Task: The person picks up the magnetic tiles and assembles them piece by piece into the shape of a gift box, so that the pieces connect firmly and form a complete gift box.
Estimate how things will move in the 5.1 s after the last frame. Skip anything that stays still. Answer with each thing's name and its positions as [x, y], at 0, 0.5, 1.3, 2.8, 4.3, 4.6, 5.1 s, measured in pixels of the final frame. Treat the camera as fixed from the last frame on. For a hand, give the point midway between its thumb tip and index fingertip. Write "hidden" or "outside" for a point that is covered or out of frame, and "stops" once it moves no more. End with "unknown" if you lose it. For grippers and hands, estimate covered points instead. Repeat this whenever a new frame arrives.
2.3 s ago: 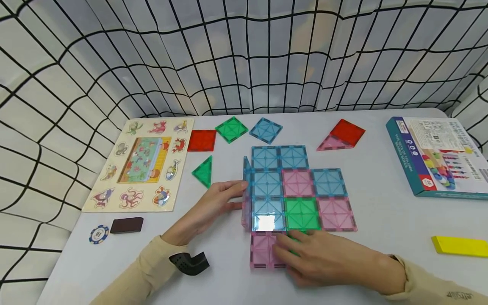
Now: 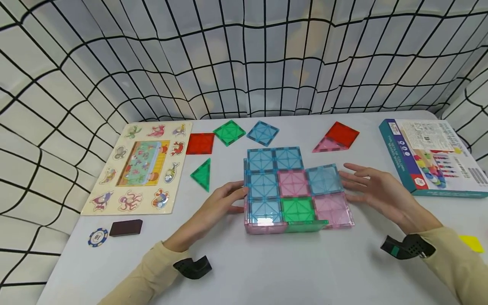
left hand: [237, 186] [237, 186] [232, 173] [238, 155] stops
right hand: [341, 165] [315, 182] [312, 158] [302, 153] [334, 134] [335, 137] [331, 131]

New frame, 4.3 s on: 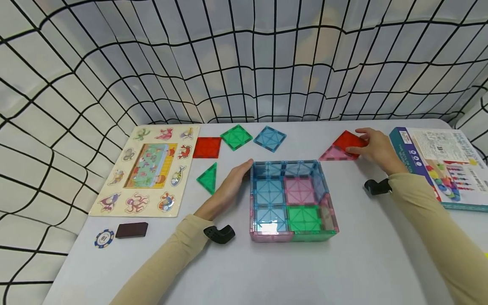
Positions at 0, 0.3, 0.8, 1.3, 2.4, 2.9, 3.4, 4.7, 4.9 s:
red square magnetic tile: [350, 143] [349, 146] [350, 143] [357, 136] [322, 131] [327, 146] [305, 167] [268, 175] [268, 176]
pink triangular magnetic tile: [335, 154] [332, 156] [330, 155] [334, 148] [266, 152] [207, 222] [213, 218] stops
left hand: [246, 161] [245, 161] [245, 161] [244, 161] [244, 158] [194, 217] [196, 214] [252, 177] [252, 176]
right hand: [342, 140] [343, 144] [340, 137] [347, 126] [314, 124] [317, 136] [292, 151] [270, 162] [283, 155]

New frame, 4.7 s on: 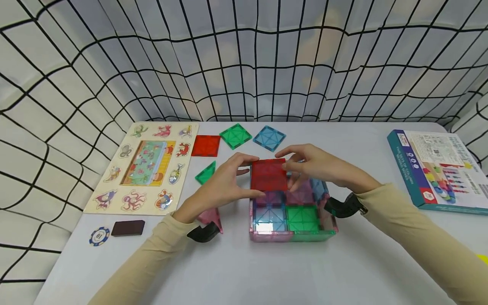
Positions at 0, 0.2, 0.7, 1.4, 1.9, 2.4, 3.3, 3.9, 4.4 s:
blue square magnetic tile: [269, 138] [269, 138] [269, 138] [269, 138] [269, 139] [288, 127] [305, 176] stops
right hand: [270, 161] [284, 155] [295, 140] [261, 134] [258, 141] [278, 130] [293, 177] [293, 178] [307, 176]

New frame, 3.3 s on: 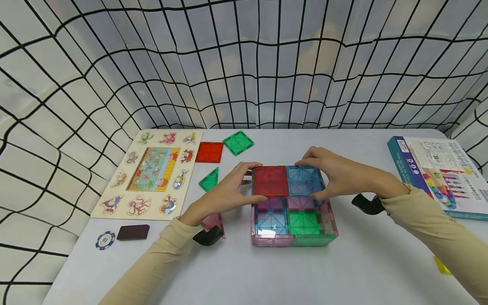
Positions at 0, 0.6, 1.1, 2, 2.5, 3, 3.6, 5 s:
green square magnetic tile: [238, 142] [238, 142] [238, 142] [238, 142] [240, 143] [245, 143] [262, 173] [298, 213]
left hand: [255, 181] [255, 181] [256, 181] [255, 179] [230, 141] [233, 143] [250, 171] [212, 155]
right hand: [294, 181] [294, 183] [307, 181] [307, 172] [299, 167] [299, 177] stops

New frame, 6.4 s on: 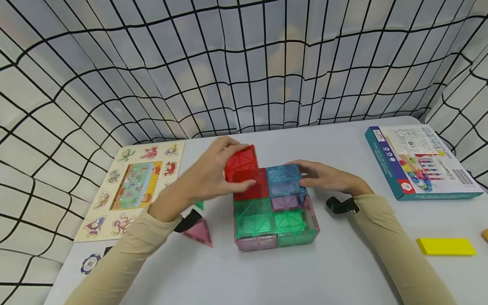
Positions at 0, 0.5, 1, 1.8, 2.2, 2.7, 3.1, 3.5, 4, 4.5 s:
red square magnetic tile: [241, 164] [304, 213] [294, 213] stops
left hand: [241, 167] [297, 213] [263, 184] [227, 188] [226, 187] [225, 186] [226, 186] [226, 186] [227, 195] [227, 197]
right hand: [280, 175] [281, 171] [281, 169] [286, 172] [289, 180] [289, 174] [290, 173] [290, 173] [295, 198] [297, 201]

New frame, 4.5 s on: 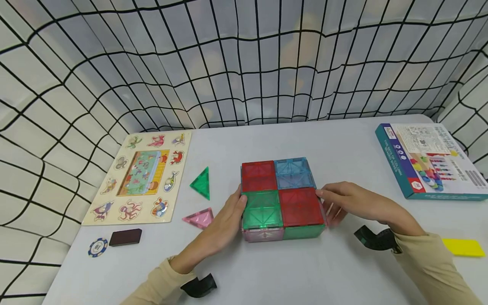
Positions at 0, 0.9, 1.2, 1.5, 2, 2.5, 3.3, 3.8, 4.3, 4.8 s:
red square magnetic tile: [258, 176] [252, 169] [252, 169] [251, 169] [259, 176] stops
left hand: [235, 188] [295, 184] [293, 185] [291, 184] [246, 166] [235, 175] [236, 171] [233, 183] [239, 163] [235, 165]
right hand: [305, 196] [294, 163] [294, 163] [294, 163] [298, 169] [298, 168] [295, 164] [295, 166] [296, 167] [299, 165]

